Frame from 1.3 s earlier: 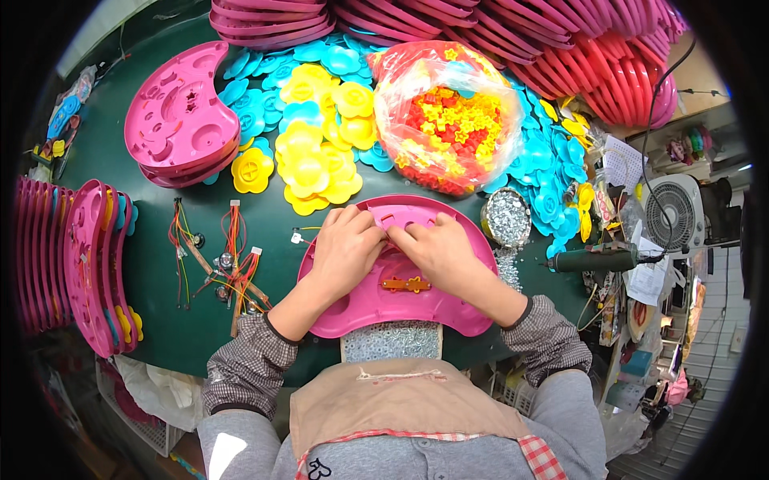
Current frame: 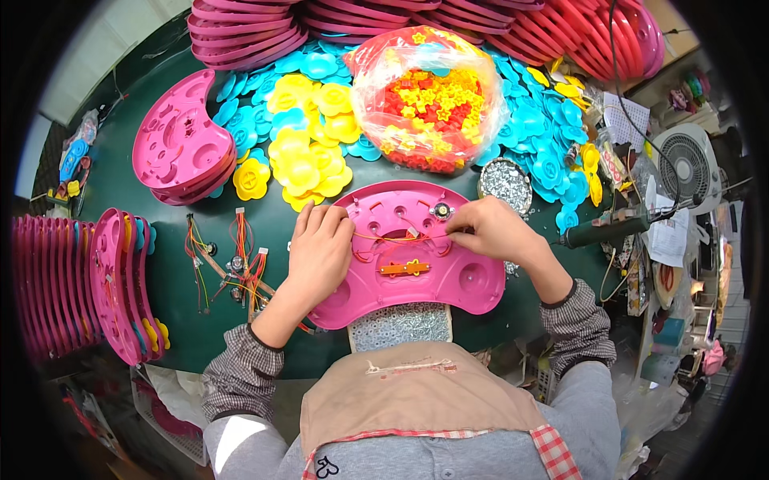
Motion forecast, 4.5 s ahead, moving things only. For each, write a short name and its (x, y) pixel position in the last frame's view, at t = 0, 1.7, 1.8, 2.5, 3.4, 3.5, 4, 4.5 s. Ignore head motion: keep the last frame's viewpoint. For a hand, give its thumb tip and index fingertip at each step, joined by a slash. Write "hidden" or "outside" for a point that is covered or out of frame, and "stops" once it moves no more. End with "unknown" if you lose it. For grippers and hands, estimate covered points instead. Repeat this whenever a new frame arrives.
pink crescent toy panel: (402, 250) (94, 282) (105, 286) stops
pink crescent toy panel: (178, 134) (178, 134) (178, 134) (178, 134) (178, 134) (178, 134) (178, 134) (217, 132)
yellow plastic flower: hidden hidden hidden (354, 164) (448, 255) stops
blue plastic flower: hidden hidden hidden (301, 122) (274, 154) (257, 122) (330, 277) (330, 277)
circuit board strip with wires: (405, 269) (98, 283) (109, 283) hidden hidden hidden hidden hidden
left hand: (345, 242)/(351, 223) (112, 325)/(106, 324) (122, 328)/(116, 328) (302, 132)/(286, 108) (266, 167)/(264, 160) (261, 141)/(256, 134) (320, 278)/(308, 242) (194, 248)/(194, 282)
right hand: (453, 236)/(449, 231) (480, 219)/(473, 213) (471, 223)/(463, 218) (371, 161)/(366, 150) (429, 256)/(431, 231) (430, 255)/(431, 230) (424, 253)/(424, 230) (482, 211)/(472, 179)

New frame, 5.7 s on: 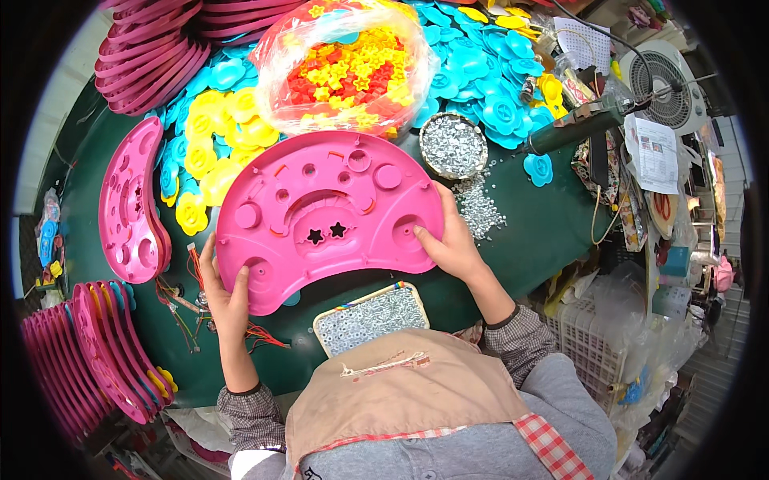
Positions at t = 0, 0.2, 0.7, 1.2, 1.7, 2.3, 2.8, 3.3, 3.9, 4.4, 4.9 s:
pink crescent toy panel: (322, 214) (322, 214) (323, 202) (325, 209) (331, 190) (342, 222) (336, 219) (343, 212) stops
left hand: (245, 269)/(212, 233) (244, 266)/(214, 233) (243, 253)/(215, 224) (246, 261)/(220, 233) (251, 243)/(223, 207) (278, 284)/(245, 255) (272, 278)/(232, 252) (361, 274)/(355, 236) (320, 252)/(313, 231) (346, 237)/(340, 224) (342, 231)/(328, 228)
right hand: (415, 228)/(429, 181) (413, 227)/(427, 179) (416, 220)/(433, 172) (418, 229)/(433, 180) (423, 212)/(435, 166) (439, 222)/(441, 173) (429, 221)/(435, 171) (373, 83)/(379, 67) (355, 219)/(356, 209) (366, 230)/(357, 217) (365, 230)/(361, 224)

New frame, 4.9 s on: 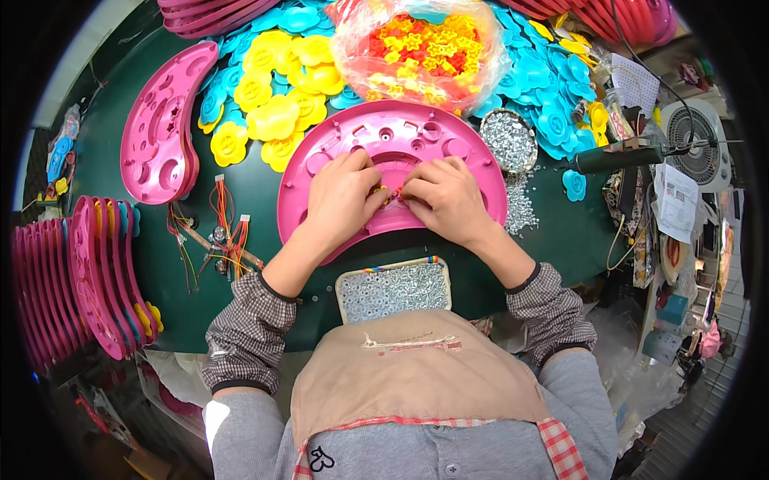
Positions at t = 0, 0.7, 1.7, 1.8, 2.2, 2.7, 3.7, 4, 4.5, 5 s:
dark green electric screwdriver: (616, 158) (616, 158) (616, 158) (616, 158) (616, 158) (616, 158) (616, 228) (617, 244) (621, 252) (630, 249)
left hand: (384, 196)/(372, 189) (358, 230)/(351, 219) (337, 303)/(331, 293) (345, 309)/(340, 296) (378, 322)/(379, 311) (367, 211)/(371, 199) (366, 202)/(364, 196) (379, 197)/(376, 183) (478, 243)/(478, 230) (472, 246)/(474, 234)
right hand: (408, 200)/(406, 193) (396, 291)/(399, 285) (418, 204)/(418, 196) (419, 203)/(419, 195) (417, 194)/(421, 188) (507, 187)/(520, 179) (570, 238)/(581, 202) (571, 238)/(592, 220) (591, 275)/(619, 241) (598, 277)/(622, 243)

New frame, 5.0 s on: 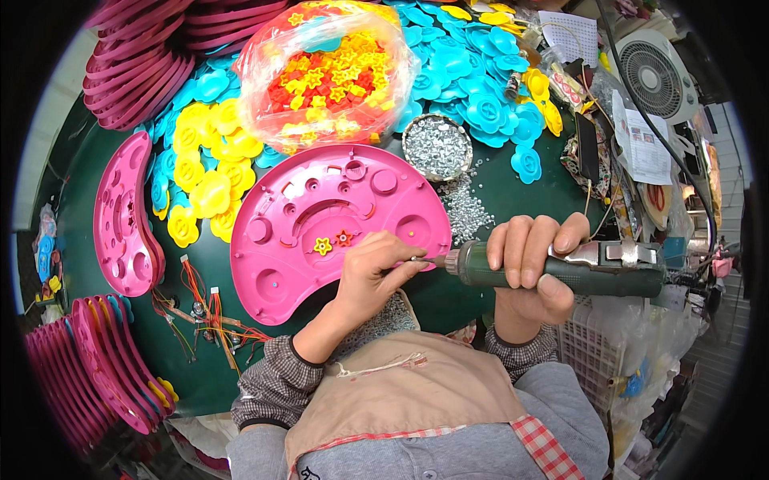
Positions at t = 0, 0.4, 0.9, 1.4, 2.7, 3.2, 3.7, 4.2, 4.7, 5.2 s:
dark green electric screwdriver: (555, 268) (528, 257) (485, 234) (474, 299) (465, 327) (411, 358) (389, 369) (338, 334) (261, 296) (256, 296)
left hand: (421, 267)/(419, 255) (405, 266)/(397, 250) (405, 270)/(393, 262) (402, 270)/(392, 261) (397, 294)/(389, 287) (378, 291)/(371, 284) (372, 291)/(364, 287) (357, 293)/(334, 288) (397, 325)/(391, 319) (397, 326)/(388, 320)
right hand: (541, 287)/(565, 241) (466, 249)/(497, 222) (436, 234)/(456, 211) (412, 267)/(434, 257) (479, 319)/(501, 269) (448, 333)/(463, 282) (428, 340)/(441, 293) (372, 300)/(390, 245) (270, 285)/(265, 252) (269, 287)/(262, 259)

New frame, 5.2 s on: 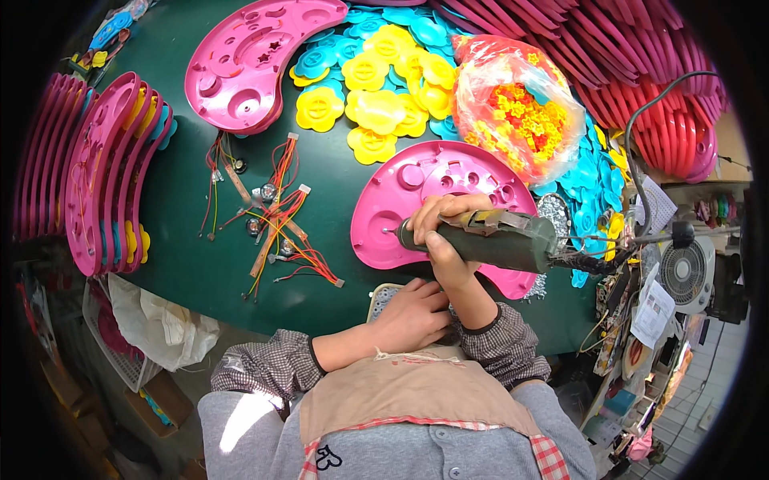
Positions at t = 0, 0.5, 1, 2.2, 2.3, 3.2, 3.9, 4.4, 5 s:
dark green electric screwdriver: (483, 239) (477, 213) (554, 297) (565, 297) (566, 298) (586, 306) (567, 270) (571, 261) (573, 234)
circuit board strip with wires: (237, 184) (237, 184) (237, 184) (221, 202) (217, 202) (467, 227) (459, 235) stops
left hand: (444, 331)/(442, 322) (392, 267)/(386, 260) (414, 284)/(416, 273) (216, 201)/(215, 192) (213, 203)/(212, 195) (457, 233)/(463, 220) (452, 241)/(456, 232) stops
right hand: (420, 232)/(450, 208) (415, 222)/(437, 196) (526, 312)/(551, 271) (546, 292)/(565, 266) (547, 292)/(566, 268) (558, 289)/(582, 276) (531, 249)/(555, 236) (541, 240)/(560, 224) (539, 223)/(554, 204)

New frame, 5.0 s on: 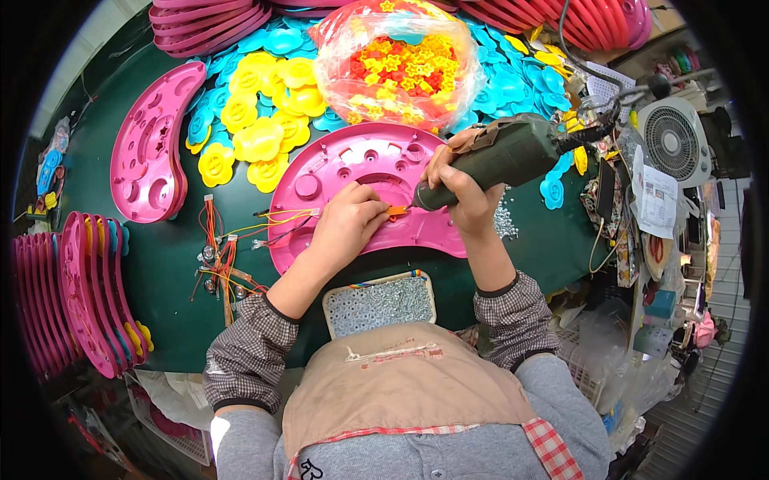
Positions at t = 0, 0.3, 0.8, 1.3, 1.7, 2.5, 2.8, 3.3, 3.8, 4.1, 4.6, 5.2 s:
dark green electric screwdriver: (490, 162) (487, 166) (510, 251) (532, 260) (524, 245) (482, 199) (492, 283) (526, 290) (525, 286) (514, 259) (449, 186) (507, 202)
left hand: (385, 219)/(385, 208) (385, 221)/(386, 210) (386, 217)/(385, 207) (414, 277)/(417, 258) (392, 250)/(389, 227) (367, 222)/(361, 213) (396, 298)/(396, 285) (399, 296)/(401, 284) (394, 295)/(397, 283) (398, 301)/(388, 275) (407, 287)/(380, 229) (275, 244)/(269, 222)
right hand: (443, 169)/(452, 140) (434, 174)/(446, 145) (454, 254)/(475, 224) (488, 272)/(513, 234) (464, 247)/(492, 214) (430, 204)/(454, 173) (431, 297)/(445, 271) (479, 311)/(500, 272) (491, 306)/(510, 260) (455, 269)/(483, 227) (380, 190)/(399, 158) (452, 198)/(476, 164)

